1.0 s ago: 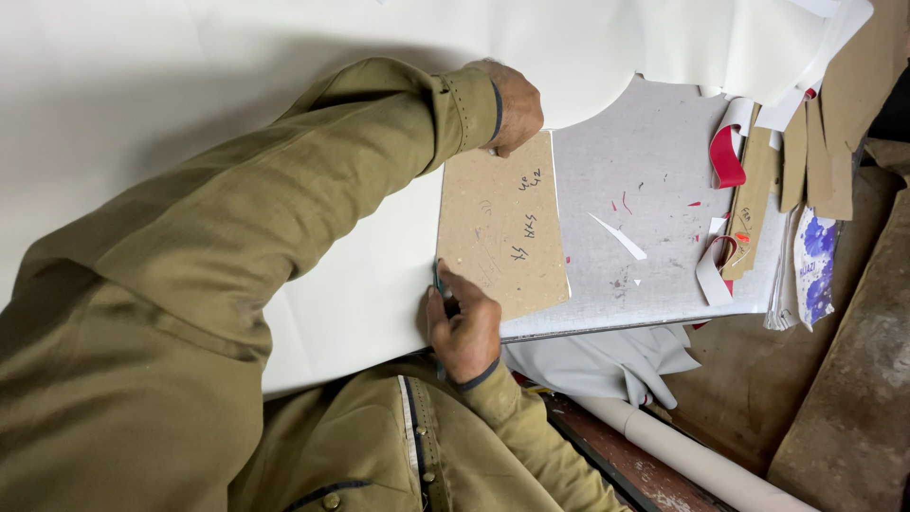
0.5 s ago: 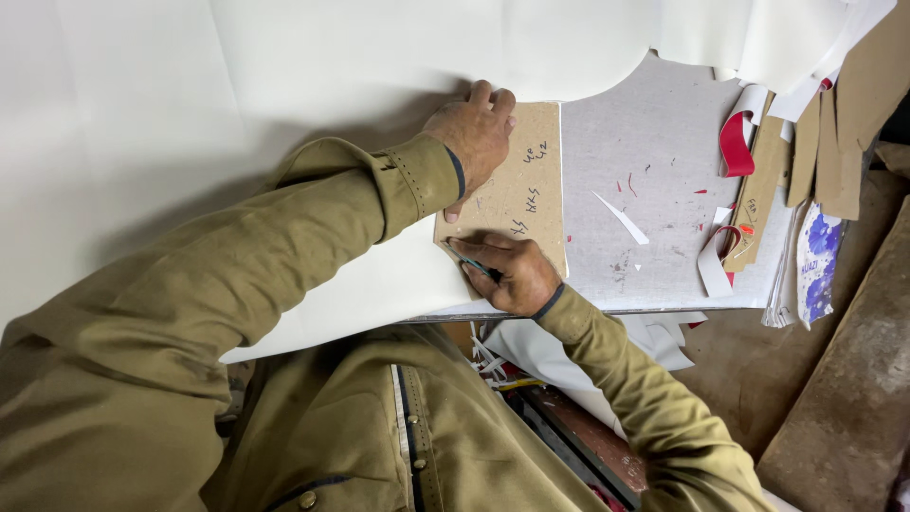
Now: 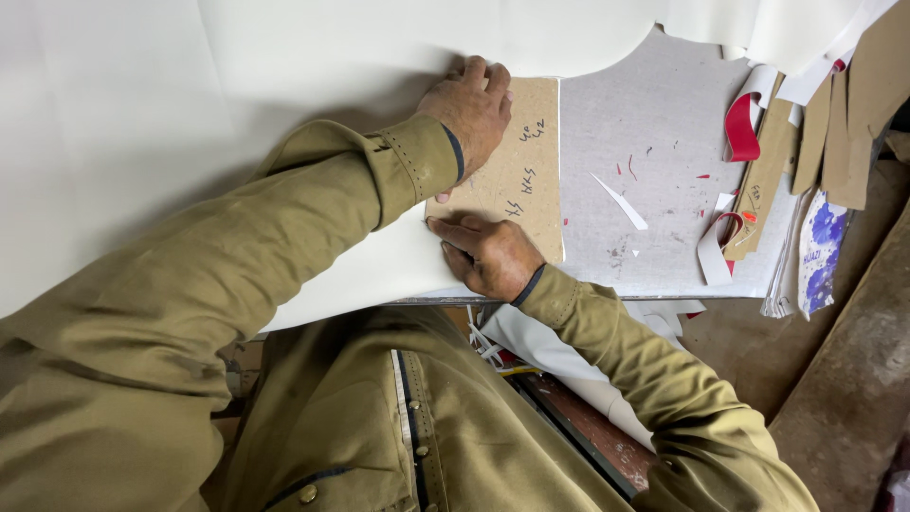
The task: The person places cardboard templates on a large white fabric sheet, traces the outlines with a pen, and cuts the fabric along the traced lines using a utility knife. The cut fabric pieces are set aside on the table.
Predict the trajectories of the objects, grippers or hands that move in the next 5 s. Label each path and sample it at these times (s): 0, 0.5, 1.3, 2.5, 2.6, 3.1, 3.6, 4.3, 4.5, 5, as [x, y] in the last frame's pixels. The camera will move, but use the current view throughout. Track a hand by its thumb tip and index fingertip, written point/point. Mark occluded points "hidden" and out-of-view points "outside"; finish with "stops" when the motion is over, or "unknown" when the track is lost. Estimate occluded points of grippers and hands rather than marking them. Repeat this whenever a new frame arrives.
cardboard template with handwriting: [505, 171] [505, 171] [505, 171] [867, 98] [908, 87] outside outside outside stops
teal utility knife: [477, 291] [482, 329] [657, 137] [686, 149] stops
small white fabric panel: hidden hidden hidden [500, 175] [500, 175] [500, 175] [500, 175] [495, 184] [602, 189] outside
left hand: [437, 199]/[503, 92] [440, 202]/[511, 96] [433, 188]/[481, 75] [457, 173]/[456, 80] [457, 173]/[457, 79] [446, 178]/[432, 92] [466, 175]/[460, 79] [465, 184]/[457, 77] [459, 185]/[451, 79] [432, 149]/[418, 82]
right hand: [453, 253]/[437, 227] [473, 319]/[474, 287] [618, 178]/[627, 159] [843, 189]/[860, 159] [869, 186]/[883, 157] outside unknown

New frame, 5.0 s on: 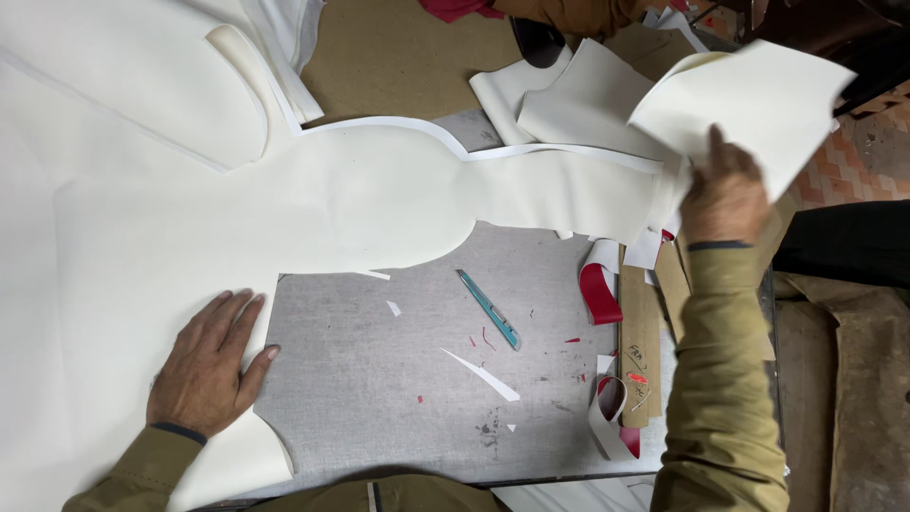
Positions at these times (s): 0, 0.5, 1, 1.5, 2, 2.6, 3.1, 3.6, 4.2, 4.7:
teal utility knife: [489, 309] [552, 309] [584, 314] stops
small white fabric panel: [742, 111] [670, 137] stops
large white fabric sheet: [128, 235] [128, 235] [106, 255] [127, 331] [207, 328] [280, 369] [601, 460] [452, 346] [453, 319] [396, 318]
left hand: [276, 352]/[260, 301] [257, 349]/[255, 313] [241, 324]/[244, 292] [344, 470]/[356, 430] [155, 231]/[176, 174] [151, 199]/[179, 171] [200, 408]/[220, 411] [252, 357]/[217, 351] [229, 266]/[203, 257] [209, 263]/[152, 256]
right hand: [685, 164]/[698, 136] [554, 320]/[557, 303] [451, 216]/[464, 217] [493, 293]/[493, 279] [458, 323]/[462, 307] [559, 331]/[580, 301] [813, 241]/[846, 212] [593, 284]/[617, 257] [634, 346]/[670, 324] [572, 376]/[573, 355]

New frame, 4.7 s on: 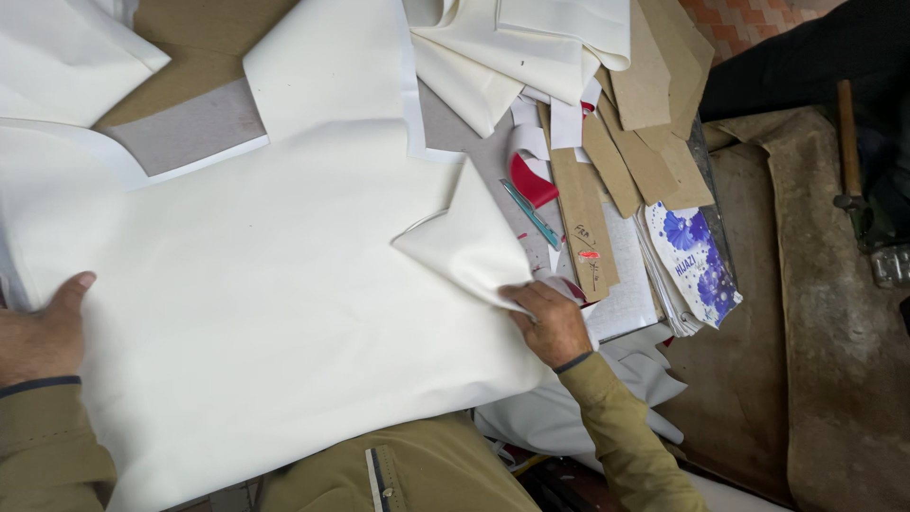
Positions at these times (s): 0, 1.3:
left hand: [89, 283]/[13, 292] [27, 275]/outside
right hand: [524, 305]/[520, 284] [539, 219]/[556, 215]

